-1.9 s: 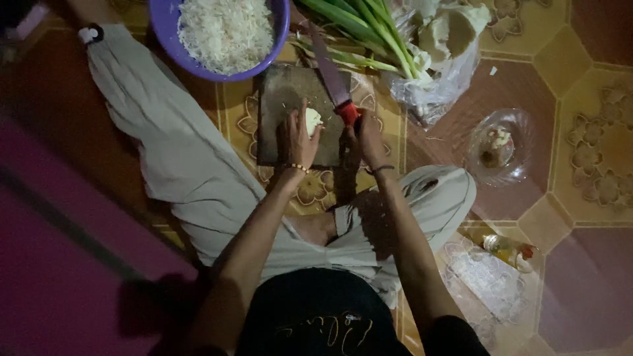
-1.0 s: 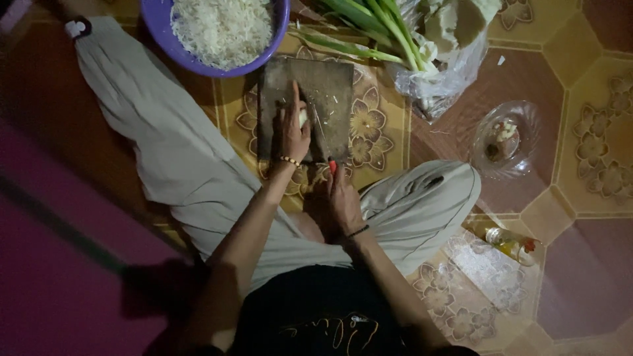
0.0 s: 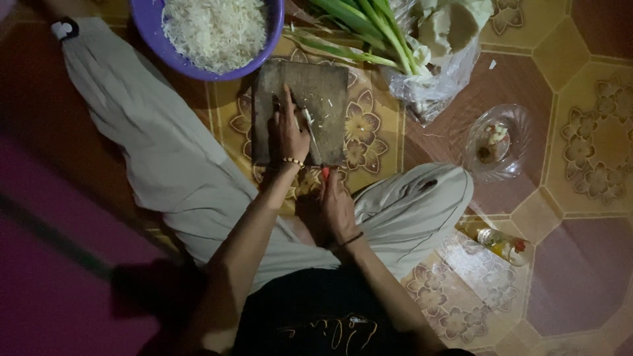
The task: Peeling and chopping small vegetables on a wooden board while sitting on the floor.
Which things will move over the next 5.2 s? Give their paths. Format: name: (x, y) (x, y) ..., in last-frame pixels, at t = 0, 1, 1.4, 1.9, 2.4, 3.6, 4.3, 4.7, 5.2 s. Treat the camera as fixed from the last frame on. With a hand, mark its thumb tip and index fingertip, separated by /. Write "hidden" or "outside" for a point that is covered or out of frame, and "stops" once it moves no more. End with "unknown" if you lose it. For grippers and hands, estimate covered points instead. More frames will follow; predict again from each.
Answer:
red-handled kitchen knife: (315, 144) (316, 146) (308, 127) (307, 124) (306, 125) (316, 139) (315, 145) stops
small pale cabbage chunk: (300, 119) (297, 120) (297, 120) (297, 119) (297, 120) (297, 122) (290, 126) stops
left hand: (302, 123)/(283, 88) (302, 121)/(287, 88) (299, 123)/(285, 88) (300, 122)/(285, 89) (300, 122)/(285, 87) (298, 125)/(284, 94) (295, 118)/(276, 94) (294, 119)/(276, 89) (291, 123)/(269, 93)
right hand: (322, 185)/(331, 169) (325, 188)/(332, 176) (320, 175)/(324, 161) (310, 171)/(316, 161) (317, 170)/(322, 162) (320, 176)/(324, 163) (323, 181)/(327, 170) (318, 182)/(323, 171) (324, 183)/(327, 169)

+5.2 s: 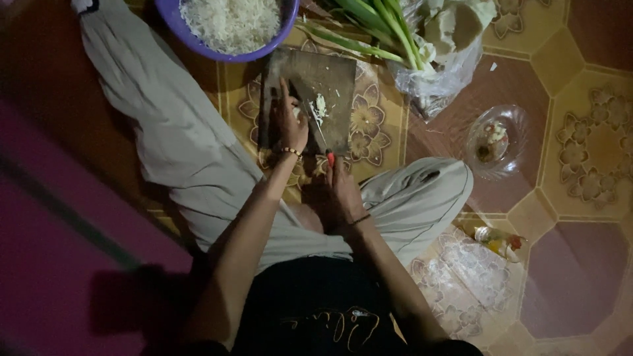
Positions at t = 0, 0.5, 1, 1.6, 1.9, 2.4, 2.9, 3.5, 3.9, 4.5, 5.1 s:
red-handled kitchen knife: (319, 131) (315, 138) (316, 142) (311, 130) (314, 140) (308, 123) (316, 145) (313, 139) (307, 121) (316, 140) (303, 123)
right hand: (330, 171)/(333, 158) (325, 180)/(329, 167) (326, 179)/(333, 168) (323, 171)/(325, 161) (325, 181)/(333, 168) (321, 165)/(325, 155) (329, 190)/(337, 167) (323, 178)/(328, 168) (317, 161)/(322, 158) (327, 180)/(336, 162) (316, 165)/(320, 155)

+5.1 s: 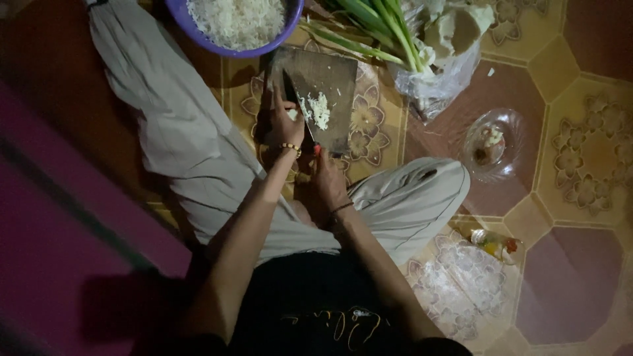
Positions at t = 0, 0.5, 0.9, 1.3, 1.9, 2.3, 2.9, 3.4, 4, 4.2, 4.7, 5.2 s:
red-handled kitchen knife: (305, 120) (317, 139) (308, 120) (315, 133) (315, 141) (308, 132) (315, 144) (308, 123) (308, 131) (305, 124) (310, 138) (313, 126)
right hand: (317, 162)/(321, 152) (326, 179)/(336, 164) (317, 162)/(322, 153) (324, 175)/(328, 165) (326, 182)/(331, 172) (315, 174)/(319, 158) (326, 185)/(332, 169) (311, 163)/(316, 149) (304, 180)/(304, 164) (316, 167)/(322, 156) (320, 178)/(326, 160) (318, 167)/(325, 154)

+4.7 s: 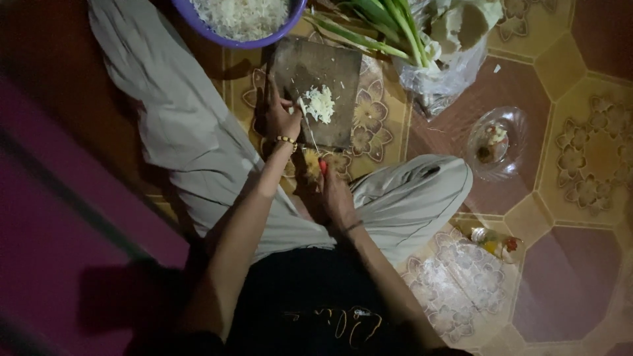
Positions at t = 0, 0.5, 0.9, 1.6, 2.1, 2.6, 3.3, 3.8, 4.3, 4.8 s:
red-handled kitchen knife: (313, 136) (316, 125) (314, 141) (321, 118) (327, 115) (326, 115) (325, 115) (319, 128) (308, 133) (304, 113)
left hand: (295, 107)/(270, 79) (298, 116)/(268, 85) (293, 111)/(266, 83) (295, 117)/(277, 89) (301, 116)/(278, 86) (307, 112)/(277, 81) (294, 120)/(286, 83) (296, 115)/(283, 83) (291, 114)/(277, 76) (297, 111)/(282, 80)
right hand: (321, 178)/(328, 159) (319, 166)/(327, 153) (323, 181)/(327, 170) (328, 161)/(331, 155) (330, 159)/(334, 153) (331, 160)/(337, 145) (331, 161)/(339, 145) (326, 169)/(329, 157) (320, 173)/(329, 156) (306, 157)/(312, 141)

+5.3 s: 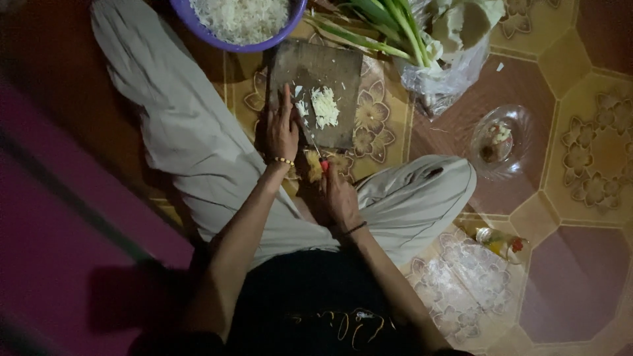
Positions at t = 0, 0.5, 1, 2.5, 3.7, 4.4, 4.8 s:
red-handled kitchen knife: (313, 137) (306, 129) (307, 136) (308, 141) (302, 125) (304, 137) (304, 134)
right hand: (325, 179)/(329, 162) (320, 171)/(323, 151) (319, 184)/(316, 169) (318, 182)/(326, 165) (314, 162)/(318, 151) (306, 178)/(312, 162) (309, 174)/(315, 151)

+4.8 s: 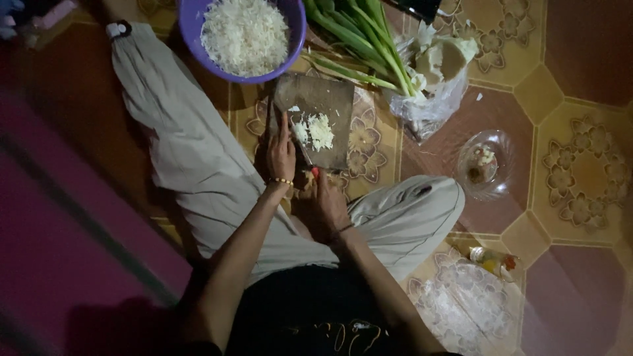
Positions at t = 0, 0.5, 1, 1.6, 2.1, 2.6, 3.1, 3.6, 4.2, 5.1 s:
left hand: (288, 139)/(287, 116) (286, 140)/(285, 112) (287, 133)/(283, 111) (288, 141)/(286, 112) (288, 137)/(276, 116) (284, 143)/(268, 114) (281, 140)/(265, 112) (282, 135)/(267, 109) (281, 139)/(262, 113) (284, 135)/(261, 115)
right hand: (306, 185)/(312, 164) (313, 196)/(321, 176) (314, 180)/(319, 170) (314, 189)/(318, 180) (306, 174)/(311, 168) (317, 193)/(323, 179) (319, 199)/(323, 180) (302, 180)/(306, 159) (316, 194)/(321, 180) (315, 183)/(316, 175)

